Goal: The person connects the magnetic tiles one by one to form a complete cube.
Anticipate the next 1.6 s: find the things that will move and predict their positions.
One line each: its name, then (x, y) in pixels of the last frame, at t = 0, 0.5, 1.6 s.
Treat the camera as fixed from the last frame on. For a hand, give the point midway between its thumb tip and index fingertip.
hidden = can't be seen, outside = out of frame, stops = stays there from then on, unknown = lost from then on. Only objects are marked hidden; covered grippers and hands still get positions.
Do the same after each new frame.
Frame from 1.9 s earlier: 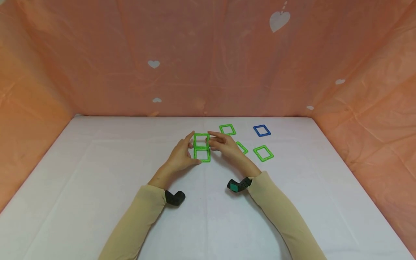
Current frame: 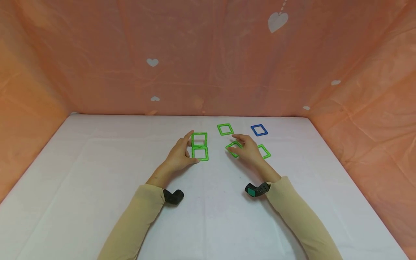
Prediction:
green square magnetic tile: (235, 149) (235, 148) (225, 146)

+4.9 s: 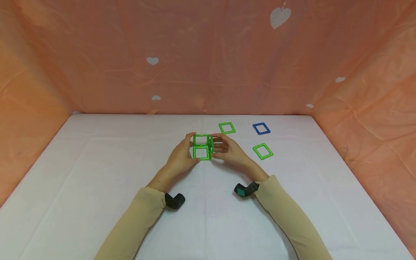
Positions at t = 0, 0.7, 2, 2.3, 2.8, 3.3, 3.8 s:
right hand: (208, 146) (208, 146) (211, 143) (212, 142) (214, 140) stops

